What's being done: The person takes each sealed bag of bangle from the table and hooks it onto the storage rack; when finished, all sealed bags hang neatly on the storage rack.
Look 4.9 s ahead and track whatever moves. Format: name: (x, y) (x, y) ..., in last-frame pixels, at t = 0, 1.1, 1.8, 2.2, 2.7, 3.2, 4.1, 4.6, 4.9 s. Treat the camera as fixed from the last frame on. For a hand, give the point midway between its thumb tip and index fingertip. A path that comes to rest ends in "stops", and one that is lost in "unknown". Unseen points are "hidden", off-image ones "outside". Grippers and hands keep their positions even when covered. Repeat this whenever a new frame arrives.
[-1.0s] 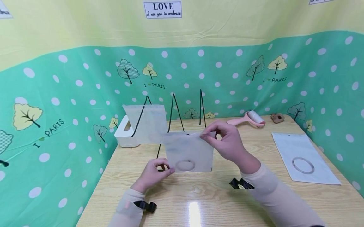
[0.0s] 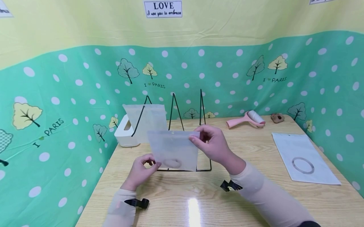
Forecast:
translucent sealed bag with bangle: (175, 150) (171, 144) (171, 135) (173, 130) (173, 126) stops
left hand: (157, 165) (153, 158) (154, 149) (155, 144) (156, 138) stops
right hand: (190, 139) (187, 134) (187, 123) (188, 117) (188, 112) (189, 109) (189, 111) stops

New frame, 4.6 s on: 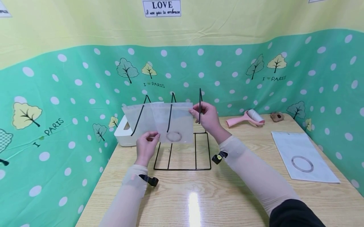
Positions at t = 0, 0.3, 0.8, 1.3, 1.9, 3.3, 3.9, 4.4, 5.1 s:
translucent sealed bag with bangle: (301, 156) (301, 156) (301, 156) (301, 156) (301, 156) (301, 156) (301, 156) (301, 156) (293, 156)
left hand: (156, 134) (156, 135) (155, 139) (153, 148) (154, 158) (156, 163) stops
right hand: (189, 110) (190, 111) (199, 112) (220, 113) (247, 112) (288, 115) (290, 122) (292, 128) (290, 134)

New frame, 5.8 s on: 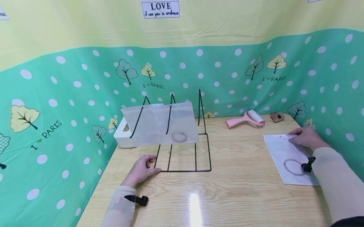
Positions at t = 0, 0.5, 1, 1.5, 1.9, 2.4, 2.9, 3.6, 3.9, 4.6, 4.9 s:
translucent sealed bag with bangle: (292, 158) (292, 158) (290, 157) (288, 151) (287, 144) (284, 132) (283, 134) (275, 134) (272, 136) hidden hidden
right hand: (290, 139) (292, 139) (293, 135) (299, 128) (302, 120) (304, 116) (300, 111) (293, 112) (292, 114) (284, 116) (279, 117)

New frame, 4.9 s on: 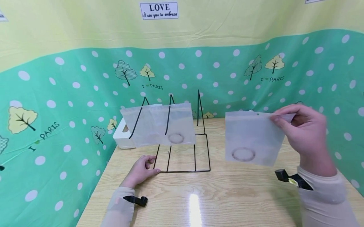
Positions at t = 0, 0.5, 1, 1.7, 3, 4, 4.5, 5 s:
translucent sealed bag with bangle: (255, 138) (244, 140) (235, 142) (221, 147) (202, 148) (199, 140) (198, 132) (198, 127)
left hand: (155, 164) (155, 164) (157, 163) (170, 165) (181, 168) (180, 158) (181, 150) (180, 145)
right hand: (277, 117) (265, 119) (254, 122) (237, 126) (215, 130) (210, 121) (208, 113) (207, 107)

